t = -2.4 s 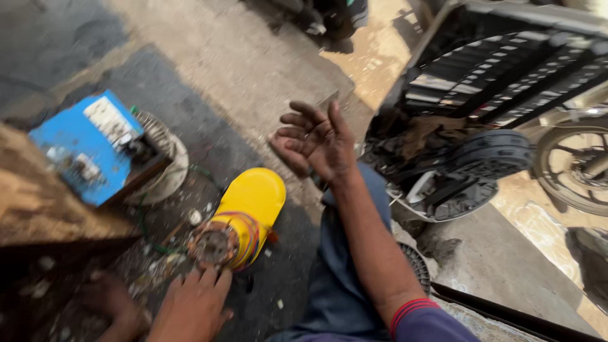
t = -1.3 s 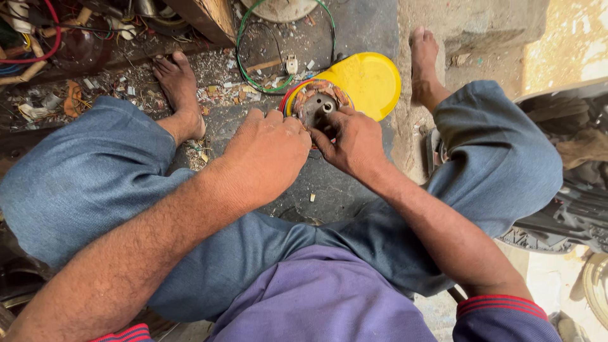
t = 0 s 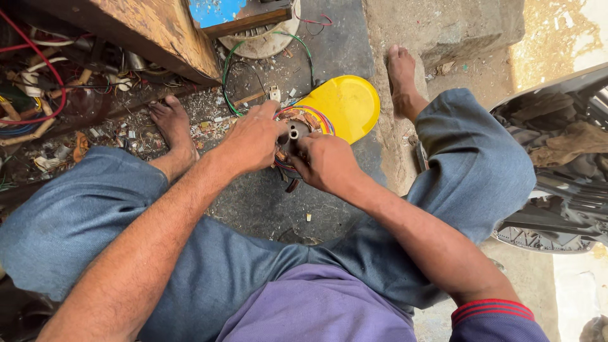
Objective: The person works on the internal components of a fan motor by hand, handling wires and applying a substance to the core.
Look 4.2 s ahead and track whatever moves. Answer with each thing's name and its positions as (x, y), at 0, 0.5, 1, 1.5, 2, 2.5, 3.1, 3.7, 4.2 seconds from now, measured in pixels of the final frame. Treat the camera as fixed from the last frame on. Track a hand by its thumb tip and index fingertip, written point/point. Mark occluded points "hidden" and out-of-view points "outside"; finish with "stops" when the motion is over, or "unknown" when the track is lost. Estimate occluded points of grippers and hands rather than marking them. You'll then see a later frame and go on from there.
left hand: (272, 146)/(284, 134) (271, 141)/(282, 131) (282, 135)/(286, 133) (276, 141)/(284, 131) (269, 152)/(272, 138) (257, 138)/(267, 120) (267, 138)/(272, 121) (271, 143)/(274, 128) (277, 145)/(279, 129)
right hand: (293, 161)/(302, 155) (294, 156)/(305, 150) (301, 164)/(306, 153) (302, 161)/(306, 151) (319, 142)/(318, 131) (308, 151)/(314, 140) (308, 163)/(305, 147) (318, 153)/(315, 136) (329, 164)/(331, 140)

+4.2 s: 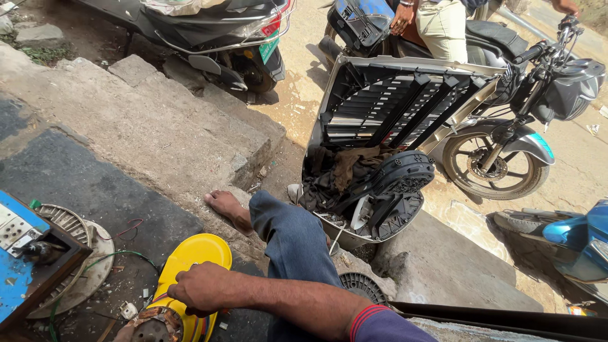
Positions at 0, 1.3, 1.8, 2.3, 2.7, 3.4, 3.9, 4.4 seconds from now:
green and black test lead with white plug: (81, 274) (81, 274) (81, 274) (81, 274) (81, 274) outside outside outside
left hand: (141, 337)/(134, 321) outside unknown
right hand: (192, 314)/(178, 293) (213, 258)/(216, 251) (219, 266)/(227, 257) (181, 255)/(185, 249) (210, 267)/(209, 265) (158, 264)/(157, 254) (141, 263)/(142, 260) (178, 165)/(180, 166)

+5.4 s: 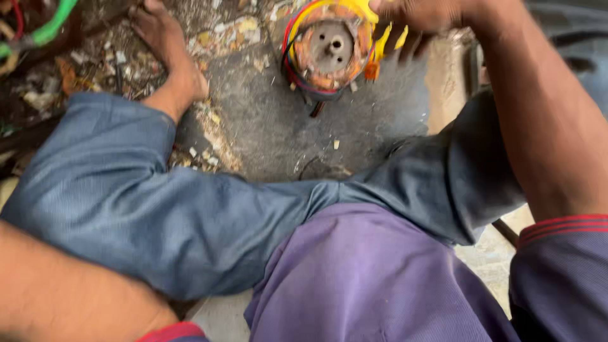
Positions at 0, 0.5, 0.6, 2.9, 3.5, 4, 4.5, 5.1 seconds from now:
green and black test lead with white plug: (55, 24) outside outside outside outside (541, 16) (379, 54) (348, 49)
left hand: (177, 146)/(182, 137) (143, 50)/(150, 43) (144, 4)/(153, 3) unknown

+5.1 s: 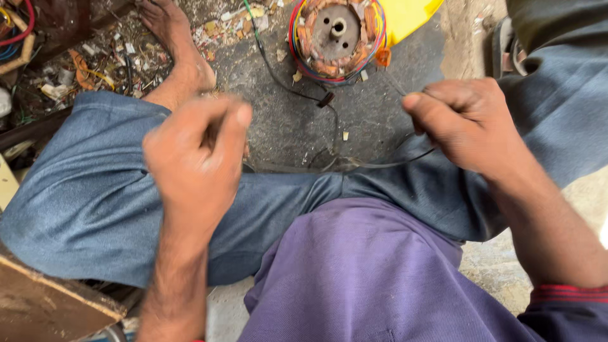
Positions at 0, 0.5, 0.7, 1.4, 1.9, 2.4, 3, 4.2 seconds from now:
green and black test lead with white plug: (318, 101) (333, 109) (333, 107) (324, 107) (326, 104) (320, 104) (325, 105) (327, 104)
left hand: (242, 115)/(238, 119) (289, 89)/(274, 97) (287, 85)/(273, 94) (283, 84)/(267, 93) (281, 86)/(265, 95) (282, 85)/(267, 92) stops
right hand: (414, 101)/(434, 130) (386, 95)/(409, 116) (383, 102)/(408, 120) (382, 95)/(408, 114) (415, 77)/(423, 102) (381, 98)/(403, 115) (376, 110)/(400, 125) (374, 108)/(397, 123)

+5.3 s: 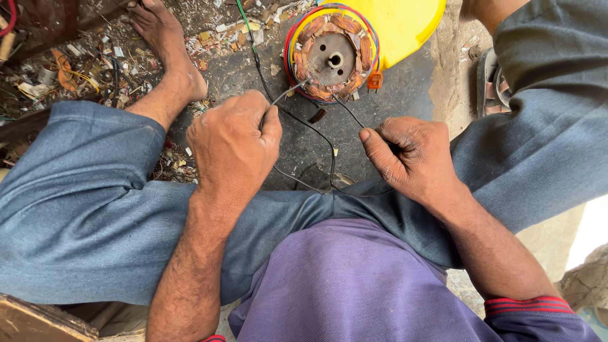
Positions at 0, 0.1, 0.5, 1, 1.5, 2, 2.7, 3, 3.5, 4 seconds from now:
left hand: (276, 110)/(261, 119) (276, 111)/(261, 119) (280, 114)/(264, 123) (279, 115)/(262, 126) (260, 101)/(245, 113) (269, 108)/(253, 116) (267, 108)/(251, 116) (265, 120)/(250, 126) (271, 115)/(255, 122) (276, 116)/(261, 122)
right hand: (364, 136)/(389, 152) (365, 136)/(390, 151) (367, 136)/(387, 151) (371, 134)/(388, 150) (397, 105)/(411, 130) (365, 128)/(389, 147) (368, 126)/(390, 146) (382, 122)/(401, 143) (368, 130)/(391, 147) (368, 131)/(391, 148)

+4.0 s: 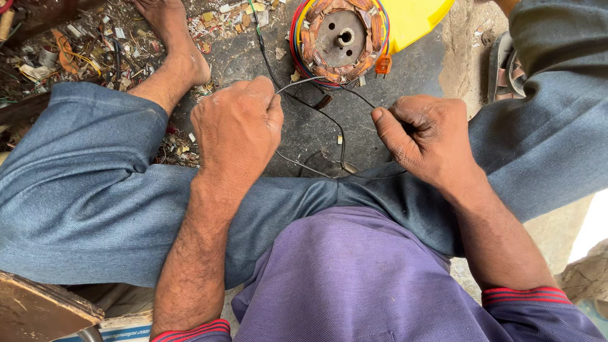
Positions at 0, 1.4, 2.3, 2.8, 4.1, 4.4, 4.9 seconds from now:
green and black test lead with white plug: (328, 117) (331, 114) (326, 117) (328, 116) (348, 107) stops
left hand: (280, 98)/(264, 104) (274, 88)/(257, 98) (267, 85)/(250, 95) (271, 90)/(256, 98) (303, 80)/(299, 80) (308, 87)/(299, 90) (302, 82)/(293, 91)
right hand: (377, 114)/(401, 133) (393, 98)/(412, 123) (376, 110)/(397, 127) (378, 108)/(399, 128) (383, 109)/(404, 127) (385, 107)/(405, 127) (381, 110)/(403, 129)

